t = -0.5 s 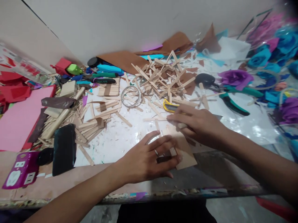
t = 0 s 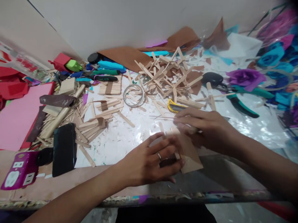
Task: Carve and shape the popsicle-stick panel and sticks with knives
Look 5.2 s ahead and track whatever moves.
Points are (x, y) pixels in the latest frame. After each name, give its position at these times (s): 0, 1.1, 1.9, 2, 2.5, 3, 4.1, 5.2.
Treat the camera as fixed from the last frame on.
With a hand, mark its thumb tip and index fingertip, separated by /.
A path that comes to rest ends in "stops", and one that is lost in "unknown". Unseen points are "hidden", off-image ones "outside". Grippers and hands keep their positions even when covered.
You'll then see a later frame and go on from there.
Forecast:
wooden-handled carving knife: (192, 130) (193, 134) (246, 131) (243, 133) (205, 136) (205, 138) (205, 149) (216, 146)
left hand: (176, 182)/(184, 163) (174, 176)/(183, 159) (173, 179)/(184, 158) (173, 178)/(184, 158) (175, 176)/(186, 156) (177, 178)/(185, 155) (179, 179)/(185, 157) (177, 178)/(186, 155)
right hand: (182, 127)/(178, 130) (182, 134)/(174, 132) unknown

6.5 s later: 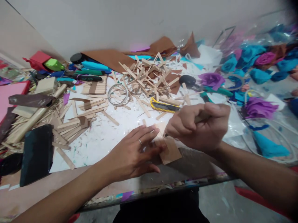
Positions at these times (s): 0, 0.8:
wooden-handled carving knife: (191, 122) (179, 131)
right hand: (206, 103)/(203, 131) (183, 117)/(194, 136)

